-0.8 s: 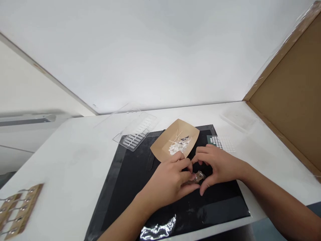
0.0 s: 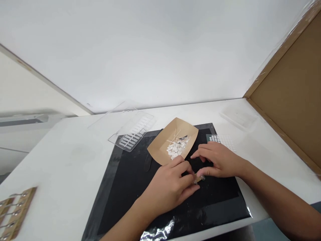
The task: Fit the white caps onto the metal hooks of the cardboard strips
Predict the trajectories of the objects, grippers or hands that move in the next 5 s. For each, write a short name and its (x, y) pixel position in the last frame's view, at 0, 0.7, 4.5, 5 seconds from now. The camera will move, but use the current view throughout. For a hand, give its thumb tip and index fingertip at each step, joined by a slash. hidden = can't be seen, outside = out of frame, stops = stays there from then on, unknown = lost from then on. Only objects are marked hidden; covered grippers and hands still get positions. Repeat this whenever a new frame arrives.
left hand: (198, 184)/(194, 182) (197, 186)/(192, 186) (169, 154)/(165, 172) (170, 154)/(171, 162)

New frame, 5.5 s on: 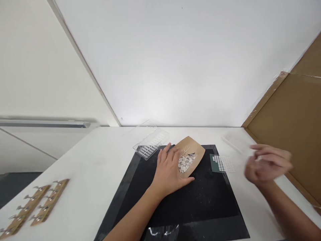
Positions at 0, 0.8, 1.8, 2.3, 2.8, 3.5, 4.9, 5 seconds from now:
tan strip with metal pegs: (51, 201) (51, 201) (51, 201) (50, 204) (67, 197) (202, 168) (201, 182) (201, 182)
small metal peg: (36, 218) (36, 218) hidden hidden hidden hidden (191, 181) (191, 182)
small metal peg: (43, 208) (43, 208) hidden hidden hidden (198, 168) (196, 180) (197, 181)
left hand: (191, 177)/(184, 153) (187, 170)/(183, 155) (69, 209)/(40, 223) (69, 209)/(40, 217) (63, 207)/(58, 217) (191, 173)/(192, 176) (191, 186)/(189, 183) (191, 186)/(189, 183)

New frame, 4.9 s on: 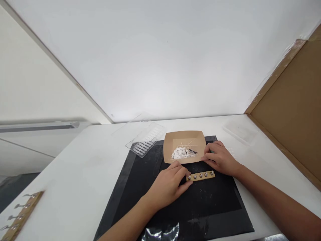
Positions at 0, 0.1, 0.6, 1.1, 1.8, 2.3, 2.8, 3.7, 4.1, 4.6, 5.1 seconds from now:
small metal peg: (190, 178) (190, 178) hidden hidden hidden (190, 174) (194, 174) (197, 176) (205, 161) (207, 158) (204, 161)
left hand: (190, 181)/(188, 178) (190, 181)/(188, 178) (189, 178)/(189, 179) (189, 176)/(189, 178) (189, 176)/(190, 177) (188, 174)/(191, 174) (190, 174)/(193, 176) (188, 183)/(192, 183) (186, 176)/(189, 177) (176, 160)/(171, 158) (171, 153)/(172, 150)
right hand: (204, 158)/(205, 160) (203, 159)/(204, 161) (205, 153)/(203, 153) (209, 173)/(202, 172) (205, 173)/(200, 172) (201, 176)/(197, 173) (193, 176)/(194, 174) (198, 175)/(198, 177) (204, 162)/(205, 165) (205, 158)/(209, 163) (202, 161)/(205, 164)

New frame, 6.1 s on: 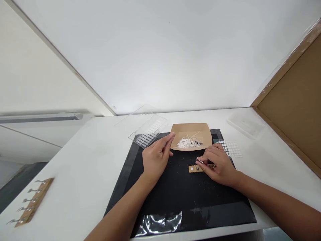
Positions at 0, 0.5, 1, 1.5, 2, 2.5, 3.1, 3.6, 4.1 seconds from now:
small metal peg: (200, 161) (199, 162) (199, 162) (199, 164) (200, 167) (195, 167) (191, 167) stops
left hand: (172, 140)/(174, 135) (174, 139)/(172, 141) (174, 140)/(178, 135) (196, 168)/(197, 158) (196, 169)/(201, 166) (188, 167)/(190, 169) (191, 166)/(191, 169) (192, 167)/(191, 170) (191, 169)/(190, 173)
right hand: (199, 161)/(201, 163) (198, 162)/(200, 164) (198, 162)/(200, 163) (197, 162)/(199, 165) (198, 165)/(204, 169) (200, 167)/(196, 159) (200, 172)/(194, 165) stops

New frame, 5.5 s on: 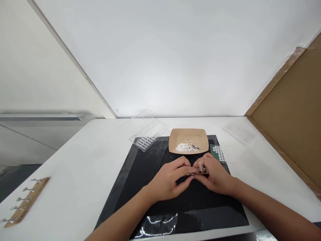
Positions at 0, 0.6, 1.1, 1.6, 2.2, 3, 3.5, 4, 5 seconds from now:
left hand: (190, 177)/(198, 171) (189, 176)/(196, 176) (191, 172)/(194, 170) (190, 173)/(192, 174) (191, 180)/(191, 179) (192, 177)/(190, 176) (191, 174)/(195, 173) (189, 176)/(191, 178) (188, 181)/(191, 181)
right hand: (195, 173)/(203, 173) (194, 176)/(196, 172) (194, 177)/(201, 170) (196, 180)/(204, 172) (197, 179)/(206, 173) (197, 182)/(205, 184) (197, 180)/(206, 184) (197, 181)/(205, 185) (197, 178)/(208, 175)

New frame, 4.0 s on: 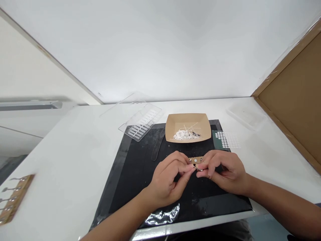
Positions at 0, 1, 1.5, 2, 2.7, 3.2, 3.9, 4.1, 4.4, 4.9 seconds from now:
small metal peg: (197, 168) (196, 171) (195, 169) (196, 168) (197, 165) (194, 168) (201, 158) (200, 157) stops
left hand: (190, 169)/(193, 172) (189, 175)/(192, 176) (188, 170)/(191, 172) (188, 170)/(192, 173) (193, 168)/(190, 171) (190, 170)/(190, 172) (181, 160)/(184, 163) (185, 160)/(188, 160) (183, 155)/(188, 153) (173, 145)/(174, 145)
right hand: (199, 175)/(209, 179) (200, 173)/(212, 168) (199, 173)/(212, 171) (200, 171)/(213, 168) (200, 167)/(215, 164) (199, 173)/(212, 171) (204, 159)/(218, 160) (203, 157)/(216, 158) stops

